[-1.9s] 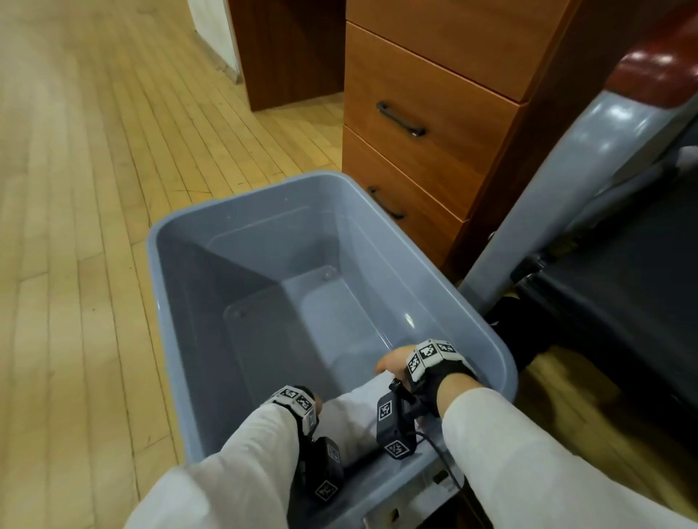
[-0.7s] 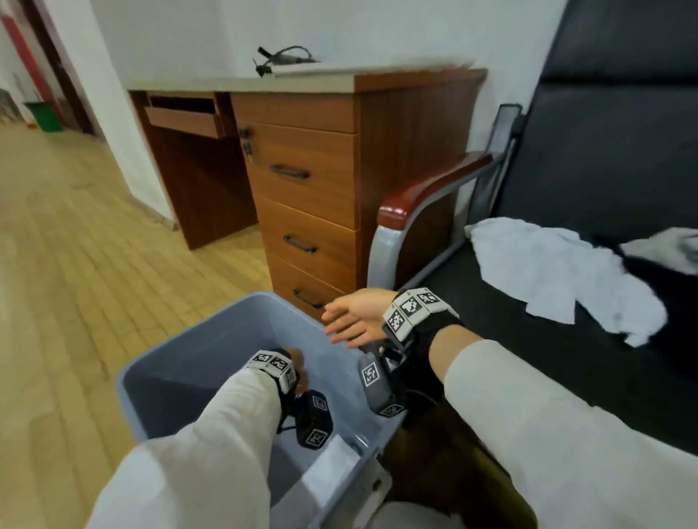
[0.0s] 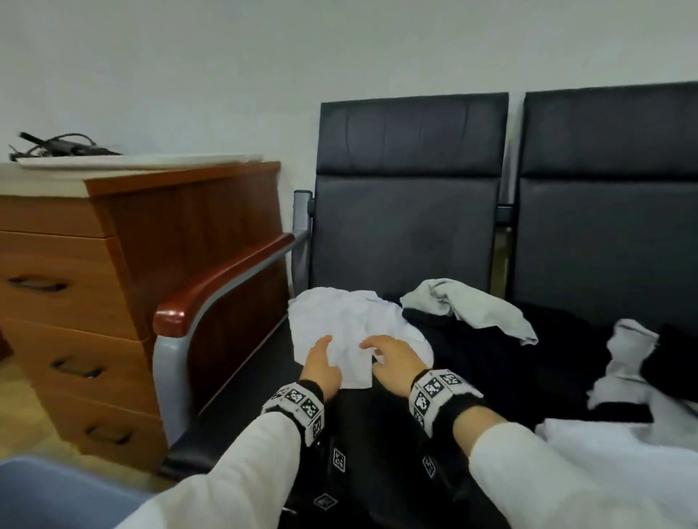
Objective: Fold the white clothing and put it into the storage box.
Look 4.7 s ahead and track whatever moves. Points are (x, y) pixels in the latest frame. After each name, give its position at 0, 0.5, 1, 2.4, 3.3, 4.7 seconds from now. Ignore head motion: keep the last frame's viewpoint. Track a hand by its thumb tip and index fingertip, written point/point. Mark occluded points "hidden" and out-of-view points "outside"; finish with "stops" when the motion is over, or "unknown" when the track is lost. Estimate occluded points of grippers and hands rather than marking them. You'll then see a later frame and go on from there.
white cloth: (344, 325) (348, 343) (325, 341) (355, 326) (376, 355) (391, 408)
left hand: (331, 371)/(328, 341) (355, 389)/(347, 386) (380, 360)/(372, 349) (338, 261)/(348, 258) (352, 307)/(375, 283) (283, 377)/(272, 374)
right hand: (375, 363)/(361, 345) (373, 404)/(369, 394) (398, 354)/(402, 360) (375, 328)/(362, 305) (403, 284)/(381, 287) (505, 335)/(501, 336)

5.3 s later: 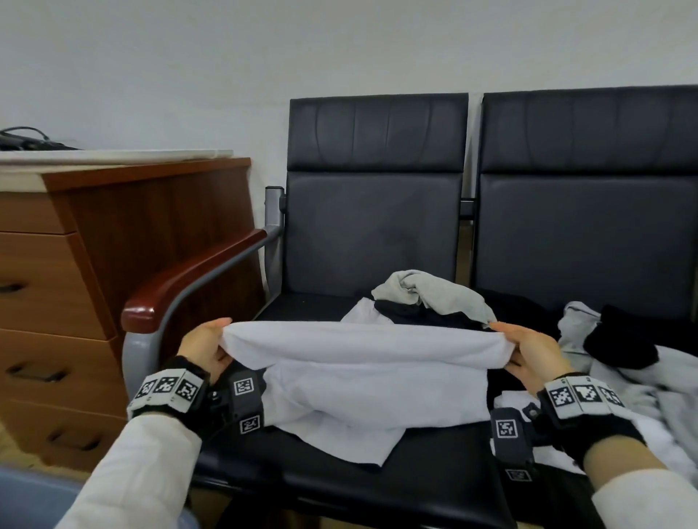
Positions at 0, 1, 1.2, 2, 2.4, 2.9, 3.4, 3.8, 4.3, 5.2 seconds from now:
white cloth: (365, 382) (367, 395) (366, 395) (367, 395) (370, 371) (343, 293) (362, 342) (353, 269) (349, 281) (336, 381)
left hand: (226, 330)/(232, 319) (241, 378)/(241, 378) (230, 377)/(240, 368) (233, 377)/(233, 374) (219, 290)/(226, 289) (74, 99)/(99, 108) (104, 52)/(82, 90) (129, 97)/(138, 110) (102, 194)/(107, 207) (176, 321)/(177, 328)
right hand: (501, 338)/(487, 325) (501, 363)/(488, 352) (498, 360)/(486, 351) (500, 362)/(488, 361) (500, 325)/(497, 321) (618, 135)/(591, 141) (671, 95)/(633, 97) (546, 110)/(546, 103) (575, 225)/(570, 228) (469, 303)/(470, 311)

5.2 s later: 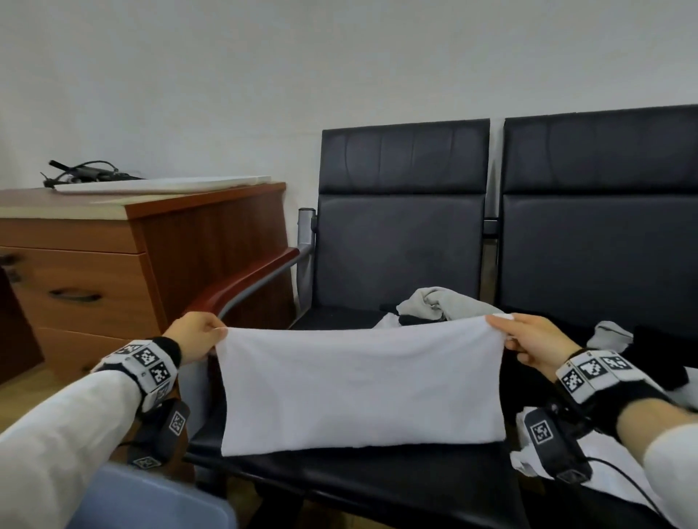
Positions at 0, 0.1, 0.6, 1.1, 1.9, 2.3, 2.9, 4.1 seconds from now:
white cloth: (362, 387) (363, 383) (366, 393) (383, 386) (360, 387) (360, 386) (328, 382) (320, 398)
left hand: (224, 329)/(225, 334) (233, 325)/(235, 331) (268, 345)/(260, 339) (321, 349)/(333, 348) (330, 392)/(328, 375) (339, 383)/(344, 369) (287, 341)/(307, 362) (302, 410)/(298, 424)
right hand: (488, 319)/(489, 326) (478, 314)/(479, 322) (463, 333)/(475, 341) (466, 381)/(483, 388) (428, 391)/(434, 401) (441, 364)/(433, 363) (322, 341)/(325, 339) (360, 420)/(350, 417)

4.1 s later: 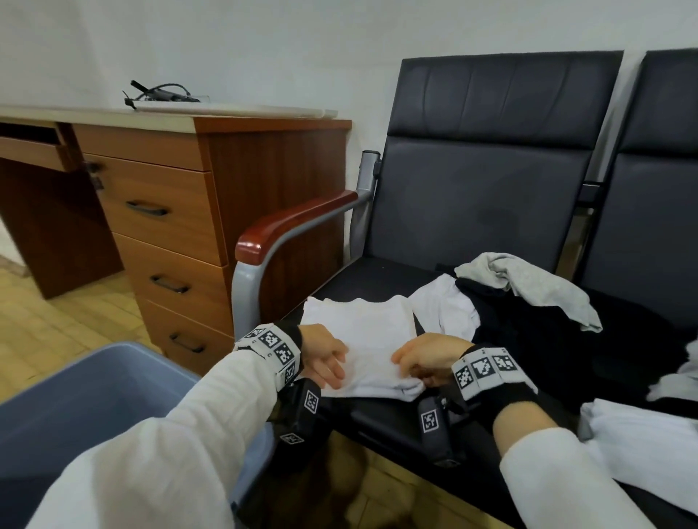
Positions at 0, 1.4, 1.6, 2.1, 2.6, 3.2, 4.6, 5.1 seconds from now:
white cloth: (365, 344) (352, 341) (351, 340) (353, 338) (369, 347) (337, 327) hidden hidden
left hand: (346, 351)/(340, 364) (339, 335)/(333, 339) (329, 334)/(329, 335) (342, 332)/(319, 331) (357, 328)/(362, 341) (278, 341)/(284, 340) unknown
right hand: (403, 373)/(393, 369) (368, 327)/(359, 318) (369, 344)/(350, 333) (385, 341)/(378, 338) (402, 304)/(394, 313) (376, 308)/(389, 288) unknown

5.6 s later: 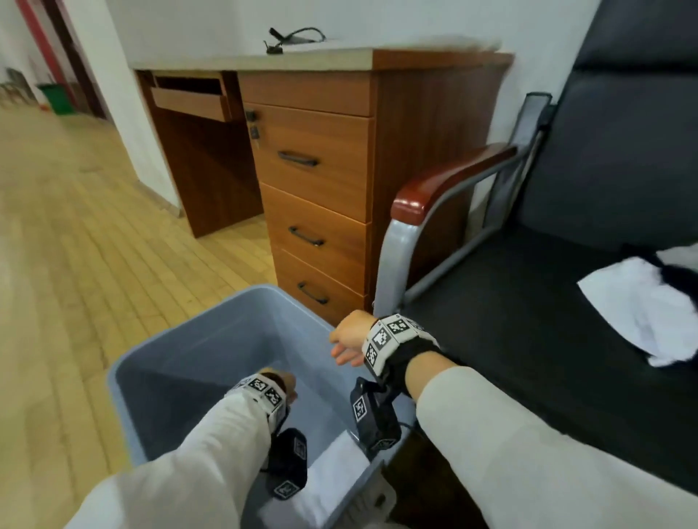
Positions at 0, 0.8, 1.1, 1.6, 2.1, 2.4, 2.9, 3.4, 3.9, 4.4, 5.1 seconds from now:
white cloth: (643, 309) (649, 305) (634, 296) (612, 275) (663, 306) (685, 305) (602, 178) (609, 305) (631, 356) (594, 357) (592, 337)
left hand: (297, 381)/(300, 394) (658, 331)/(642, 310) (660, 333)/(646, 317) (600, 195)/(597, 194) outside outside/(680, 301) (619, 128)/(621, 128) (621, 218)/(621, 227) (538, 264)/(521, 273) (488, 284)/(480, 285) (444, 284)/(462, 270)
right hand: (332, 339)/(334, 340) outside outside outside (682, 314)/(658, 325) outside outside (684, 315)/(686, 322) outside outside outside

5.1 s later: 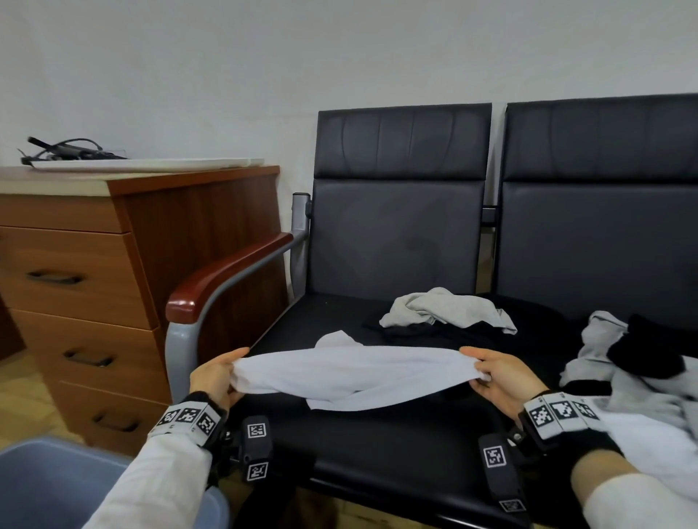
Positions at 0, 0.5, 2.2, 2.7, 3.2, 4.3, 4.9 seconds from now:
white cloth: (358, 374) (359, 373) (364, 234) (341, 358) (338, 430) (345, 399) (352, 399)
left hand: (230, 370)/(247, 351) (231, 365)/(234, 358) (161, 105)/(169, 123) (170, 320)/(174, 330) (169, 386)/(173, 391) (267, 334)/(273, 332) (338, 393)/(344, 371)
right hand: (477, 369)/(460, 353) (481, 370)/(470, 378) (550, 108)/(547, 106) (512, 317)/(504, 325) (485, 360)/(477, 368) (425, 374)/(443, 376) (447, 372)/(443, 377)

